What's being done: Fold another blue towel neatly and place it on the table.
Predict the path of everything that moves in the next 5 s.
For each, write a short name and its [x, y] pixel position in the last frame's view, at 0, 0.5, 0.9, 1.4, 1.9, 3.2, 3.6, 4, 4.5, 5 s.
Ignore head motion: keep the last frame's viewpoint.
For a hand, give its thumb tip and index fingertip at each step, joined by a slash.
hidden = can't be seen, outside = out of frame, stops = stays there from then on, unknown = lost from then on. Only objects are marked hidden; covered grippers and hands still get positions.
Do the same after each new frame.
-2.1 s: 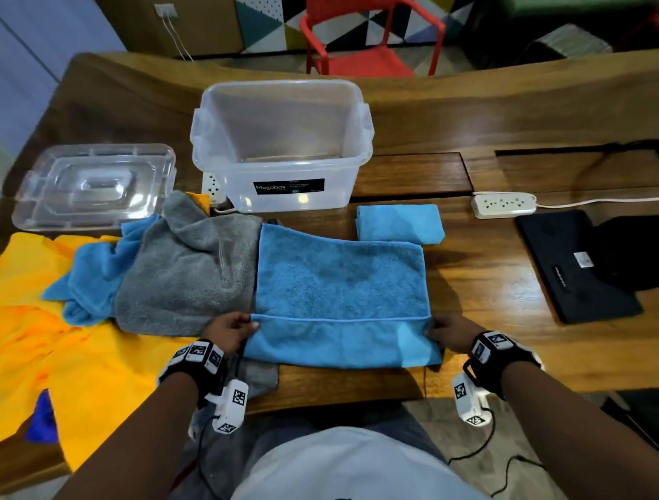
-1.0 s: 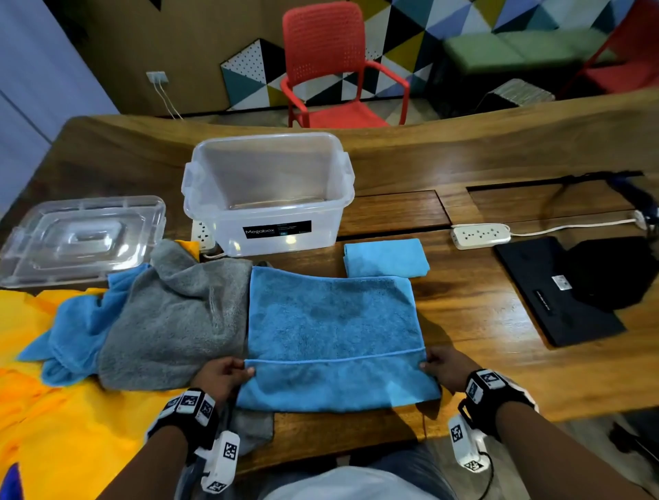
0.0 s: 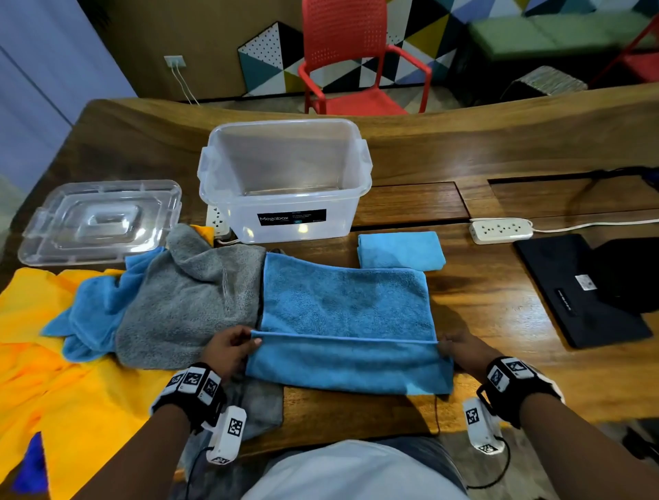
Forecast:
blue microfiber towel: [348, 328] [347, 326] [347, 329] [349, 330] [348, 331] [348, 334] [348, 333] [349, 341] [347, 352] [347, 351]
left hand: [257, 342]/[256, 341] [259, 329]/[262, 337] [259, 329]/[257, 337] [261, 332]/[255, 341] [262, 334]/[253, 338] [264, 288]/[267, 285] [271, 272]/[277, 256] [251, 290]/[266, 287] [244, 337]/[259, 337] [259, 369]/[249, 339]
right hand: [439, 353]/[434, 357] [435, 344]/[432, 350] [434, 346]/[429, 350] [434, 345]/[433, 347] [434, 364]/[439, 352] [422, 307]/[433, 289] [418, 299]/[422, 273] [441, 309]/[434, 301] [438, 344]/[428, 338] [427, 382]/[444, 342]

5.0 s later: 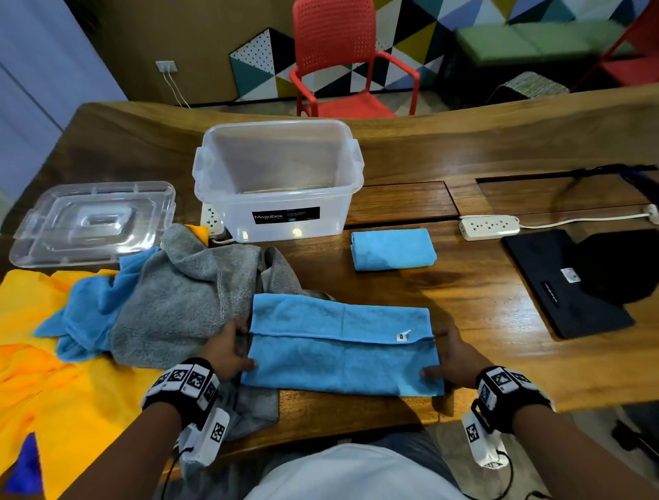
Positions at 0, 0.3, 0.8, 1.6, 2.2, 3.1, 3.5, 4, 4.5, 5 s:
blue microfiber towel: [343, 345] [343, 347] [342, 349] [343, 352] [341, 354] [341, 357] [342, 356] [342, 356] [347, 353] [398, 305]
left hand: [256, 365]/[245, 335] [254, 382]/[245, 374] [251, 381]/[238, 379] [248, 336]/[242, 342] [254, 381]/[236, 380] [254, 355]/[243, 359] [252, 361]/[247, 347] [261, 348]/[251, 348] [271, 326]/[260, 328] [374, 219]/[379, 210]
right hand: [421, 374]/[437, 335] [438, 396]/[429, 380] [435, 386]/[438, 383] [431, 344]/[442, 345] [428, 396]/[441, 395] [427, 361]/[440, 368] [429, 363]/[442, 370] [422, 347]/[427, 318] [418, 343]/[423, 340] [438, 377]/[434, 356]

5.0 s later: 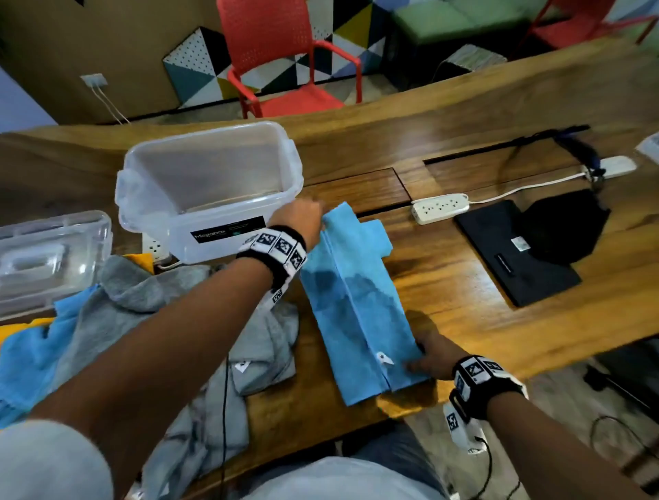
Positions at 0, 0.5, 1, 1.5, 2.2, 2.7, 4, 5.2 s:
left hand: [317, 221]/[322, 211] [323, 356]/[335, 348] [331, 378]/[338, 373] [331, 369]/[332, 366] [332, 335]/[326, 339] [326, 327]/[321, 328] [326, 353]/[339, 324] [331, 336]/[327, 324]
right hand: [405, 368]/[401, 347] [416, 349]/[414, 328] [425, 377]/[408, 364] [417, 362]/[409, 355] [400, 333]/[399, 323] [398, 322]/[403, 324] [408, 344]/[383, 319] [402, 332]/[400, 310]

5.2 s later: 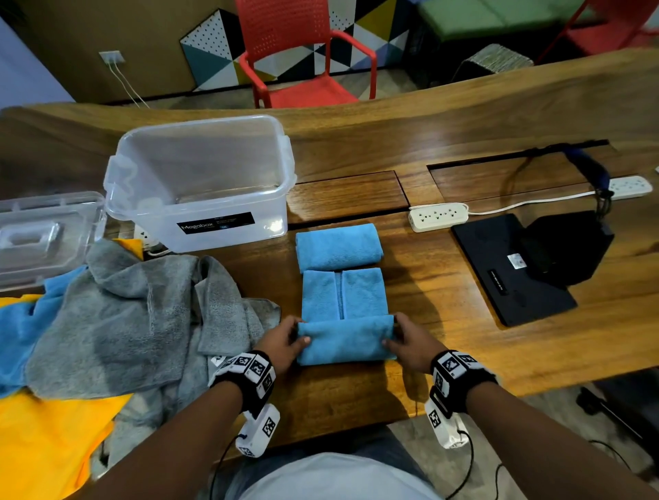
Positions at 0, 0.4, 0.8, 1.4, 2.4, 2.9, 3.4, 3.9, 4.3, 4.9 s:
blue microfiber towel: [345, 320] [346, 318] [346, 317] [345, 317] [351, 335] [351, 330] [350, 325] [349, 322] stops
left hand: [309, 338]/[307, 326] [313, 338]/[307, 314] [309, 333]/[307, 308] [311, 340]/[323, 315] [318, 341]/[318, 339] [318, 327]/[313, 318] [316, 316]/[303, 302] [322, 315]/[318, 300] [339, 334]/[343, 303] [330, 322]/[328, 297]
right hand: [382, 341]/[383, 319] [383, 336]/[389, 315] [383, 328]/[388, 313] [382, 351]/[361, 322] [389, 345]/[383, 340] [386, 330]/[388, 316] [385, 318]/[394, 305] [352, 343]/[351, 305] [352, 342]/[356, 304] [372, 334]/[369, 302]

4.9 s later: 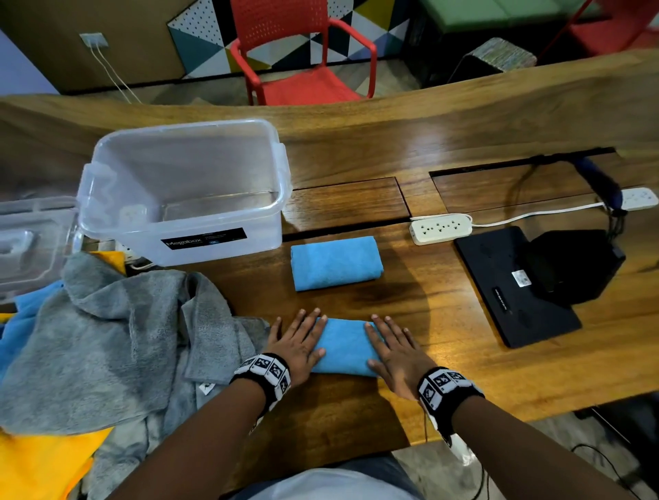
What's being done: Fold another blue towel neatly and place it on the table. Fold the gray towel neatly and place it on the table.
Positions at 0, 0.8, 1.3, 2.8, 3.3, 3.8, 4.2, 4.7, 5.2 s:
blue microfiber towel: [346, 346] [341, 367] [342, 305] [332, 259] stops
gray towel with white tag: [216, 338] [216, 338] [216, 338] [216, 338] [216, 338] [216, 338] [204, 348] [178, 357] [172, 372]
left hand: [327, 347]/[325, 316] [312, 378]/[310, 346] [306, 310]/[302, 290] [304, 271]/[300, 248] [287, 278]/[286, 256] [163, 341]/[163, 338] [141, 393]/[143, 373] [157, 327]/[156, 285] [154, 306]/[153, 289]
right hand: [371, 361]/[368, 322] [370, 377]/[366, 347] [377, 310]/[374, 276] [364, 266]/[359, 247] [351, 267]/[348, 248] [248, 328]/[248, 324] [202, 388]/[203, 349] [171, 301]/[148, 306] [134, 318]/[135, 299]

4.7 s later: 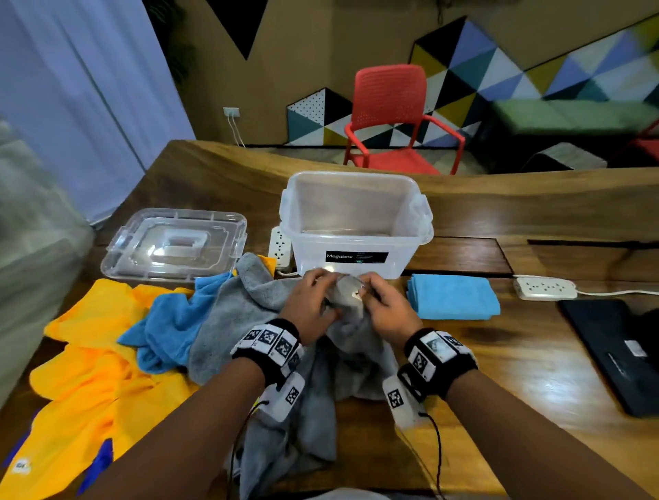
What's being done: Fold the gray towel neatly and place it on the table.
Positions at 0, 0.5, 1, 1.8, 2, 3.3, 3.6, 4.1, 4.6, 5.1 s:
gray towel with white tag: [355, 338] [369, 343] [405, 282] [417, 310] [420, 294] [379, 347] [406, 343] [437, 309] [473, 271] [431, 339]
left hand: [342, 311]/[336, 280] [354, 290]/[355, 277] [335, 269]/[347, 267] [335, 303]/[321, 308] [312, 235]/[322, 234] [365, 390]/[373, 387] [416, 376]/[389, 346] [343, 283]/[354, 275] [328, 213]/[341, 230] [340, 295]/[349, 290]
right hand: [360, 291]/[351, 289] [357, 291]/[360, 277] [473, 191]/[465, 193] [485, 253]/[476, 264] [509, 224]/[507, 228] [432, 380]/[427, 378] [445, 355]/[456, 350] [508, 288]/[501, 281] [598, 234]/[585, 245] [504, 290]/[501, 289]

